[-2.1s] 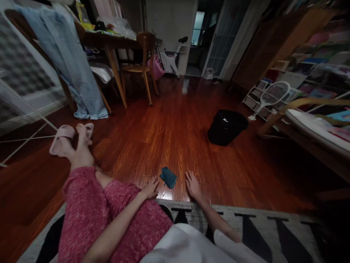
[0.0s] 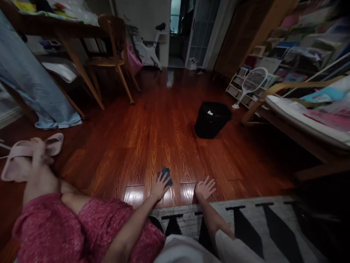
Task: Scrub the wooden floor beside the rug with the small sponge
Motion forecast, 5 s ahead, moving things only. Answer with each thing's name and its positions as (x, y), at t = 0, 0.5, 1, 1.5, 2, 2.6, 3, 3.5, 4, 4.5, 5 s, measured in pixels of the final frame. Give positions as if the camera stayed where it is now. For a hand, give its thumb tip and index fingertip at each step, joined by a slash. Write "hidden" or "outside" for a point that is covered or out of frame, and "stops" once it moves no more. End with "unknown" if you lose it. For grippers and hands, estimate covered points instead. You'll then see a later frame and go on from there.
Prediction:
dark teal sponge: (165, 177) (169, 184) (140, 173) (170, 187) (150, 180) (139, 176) (174, 192) (138, 178) (165, 183) (159, 183) (143, 176)
left hand: (169, 187)/(171, 179) (173, 195)/(174, 184) (147, 178)/(147, 170) (172, 199)/(175, 187) (156, 189)/(155, 178) (146, 182)/(146, 173) (176, 206)/(179, 195) (147, 183)/(145, 174) (167, 194)/(170, 185) (166, 195)/(165, 183) (149, 182)/(149, 173)

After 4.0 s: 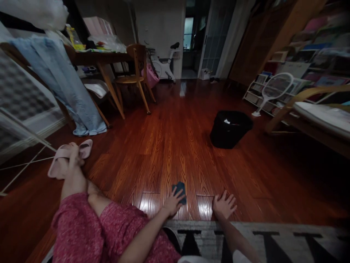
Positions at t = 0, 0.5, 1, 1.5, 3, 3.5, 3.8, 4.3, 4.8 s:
dark teal sponge: (179, 193) (173, 193) (157, 184) (173, 189) (184, 200) (148, 170) (133, 173) (203, 185) (143, 178)
left hand: (182, 205)/(185, 196) (180, 207)/(179, 193) (163, 191)/(163, 182) (177, 199)/(177, 189) (189, 219)/(191, 204) (153, 176)/(152, 169) (142, 173)/(137, 169) (206, 196)/(208, 187) (149, 181)/(147, 175)

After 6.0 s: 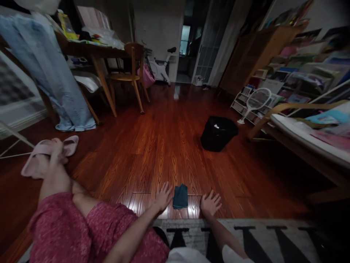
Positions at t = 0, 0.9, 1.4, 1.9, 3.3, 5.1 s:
dark teal sponge: (180, 197) (217, 200) (164, 199) (209, 204) (180, 190) (184, 157)
left hand: (171, 198)/(173, 186) (153, 202)/(153, 189) (153, 206)/(153, 193) (152, 208)/(153, 197) (155, 214)/(154, 195) (171, 181)/(170, 173)
right hand: (207, 195)/(214, 191) (206, 197)/(212, 193) (161, 207)/(161, 196) (199, 202)/(205, 196) (175, 196)/(177, 188) (183, 162)/(182, 157)

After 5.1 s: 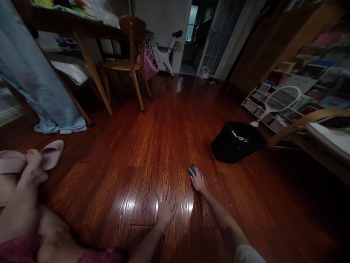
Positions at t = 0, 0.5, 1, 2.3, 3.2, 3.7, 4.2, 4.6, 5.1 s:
dark teal sponge: (192, 171) (192, 157) (170, 146) (187, 144) (213, 175) (200, 178) (188, 199) (208, 218) (190, 215)
left hand: (177, 204)/(176, 193) (179, 194)/(177, 183) (182, 189)/(179, 179) (183, 189)/(179, 177) (182, 188)/(179, 177) (176, 198)/(177, 186) (156, 210)/(155, 205) (157, 221)/(157, 212) (152, 234)/(157, 212)
right hand: (191, 176)/(189, 168) (190, 160)/(189, 154) (170, 150)/(167, 146) (186, 147)/(185, 144) (208, 178)/(211, 172) (194, 180)/(197, 174) (187, 207)/(184, 197) (199, 217)/(205, 207) (188, 226)/(184, 213)

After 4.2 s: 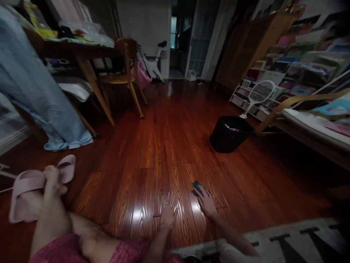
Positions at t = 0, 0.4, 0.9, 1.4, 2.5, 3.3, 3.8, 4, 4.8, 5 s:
dark teal sponge: (198, 189) (218, 202) (202, 202) (196, 213) (225, 208) (217, 203) (194, 213) (216, 203) (220, 202) (217, 205)
left hand: (172, 204)/(170, 200) (175, 212)/(173, 205) (173, 223)/(174, 205) (175, 231)/(175, 210) (176, 235)/(175, 215) (178, 234)/(176, 216) (177, 235)/(176, 218) stops
right hand: (199, 196)/(194, 188) (210, 203)/(214, 194) (203, 212)/(197, 202) (193, 222)/(190, 209) (221, 211)/(221, 201) (214, 208)/(213, 198) (196, 225)/(189, 215) (214, 209)/(211, 199) (220, 208)/(216, 199) (211, 209)/(212, 199)

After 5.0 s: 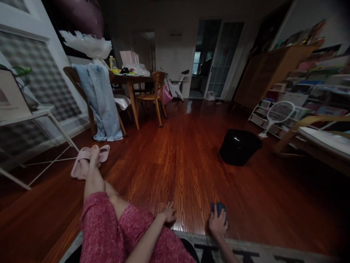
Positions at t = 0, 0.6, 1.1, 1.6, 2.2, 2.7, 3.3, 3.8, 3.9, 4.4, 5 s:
dark teal sponge: (219, 211) (217, 208) (196, 212) (237, 220) (204, 201) (211, 218) (229, 209) (190, 207) (188, 202) (220, 213) (208, 195)
right hand: (213, 214)/(215, 205) (215, 213)/(213, 205) (193, 221)/(191, 209) (231, 221)/(234, 214) (203, 208)/(200, 200) (206, 225)/(205, 213) (226, 214)/(225, 206) (187, 216)/(184, 206) (186, 210)/(183, 201) (214, 216)/(216, 208) (206, 199)/(205, 192)

